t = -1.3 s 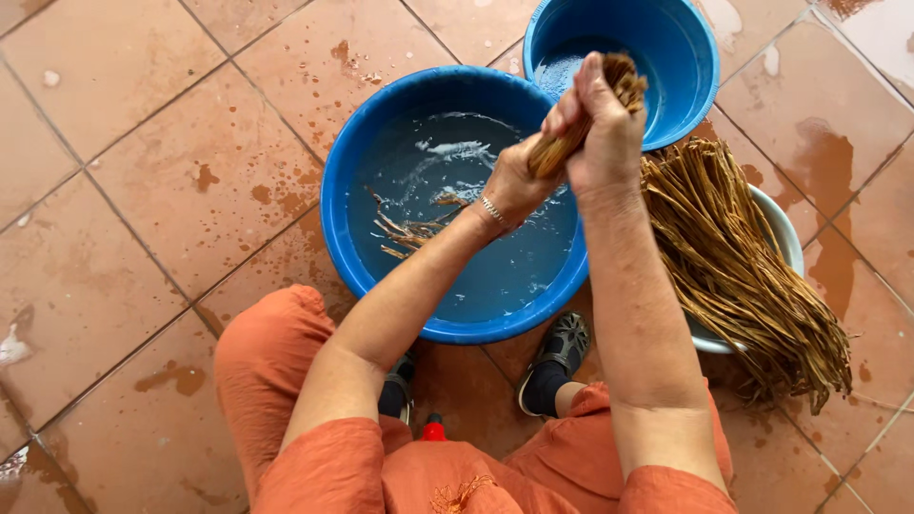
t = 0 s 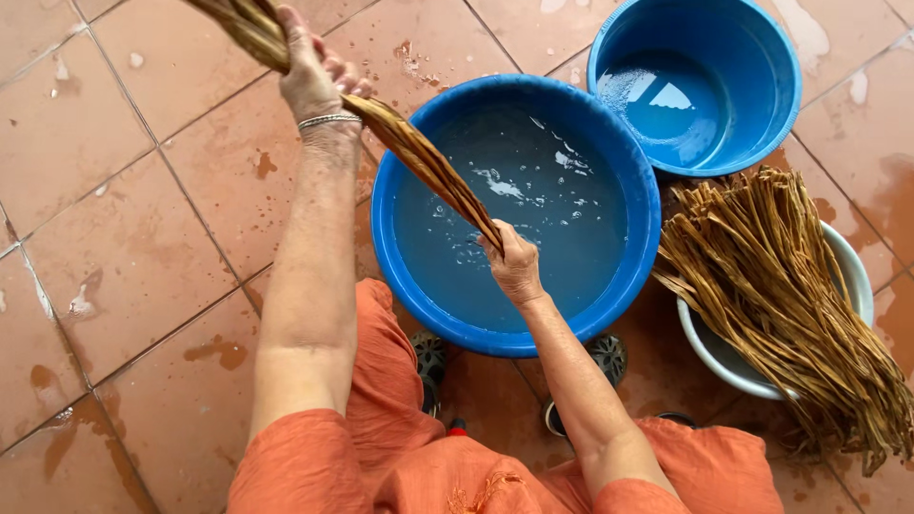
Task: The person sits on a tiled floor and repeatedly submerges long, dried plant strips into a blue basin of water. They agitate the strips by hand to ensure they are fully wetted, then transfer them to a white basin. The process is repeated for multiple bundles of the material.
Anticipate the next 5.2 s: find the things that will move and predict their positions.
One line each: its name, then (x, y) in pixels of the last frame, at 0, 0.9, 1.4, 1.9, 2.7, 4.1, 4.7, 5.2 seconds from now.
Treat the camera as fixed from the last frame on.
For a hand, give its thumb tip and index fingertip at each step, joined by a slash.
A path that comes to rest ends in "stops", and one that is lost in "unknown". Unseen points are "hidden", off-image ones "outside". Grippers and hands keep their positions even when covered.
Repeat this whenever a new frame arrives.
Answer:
bundle of long brown plant strips: (383, 124) (319, 117) (323, 140) (428, 132) (798, 301) hidden hidden hidden
left hand: (284, 14)/(318, 56) (190, 23)/(230, 58) (237, 14)/(268, 43) (274, 17)/(307, 42) (723, 211)/(712, 232) (429, 166)/(440, 165) (471, 265)/(459, 273) (494, 318)/(495, 311)
right hand: (478, 235)/(487, 217) (463, 248)/(472, 236) (463, 242)/(471, 223) (565, 212)/(572, 219) outside (742, 371)/(746, 360) (528, 307)/(522, 286) (658, 360)/(647, 357)

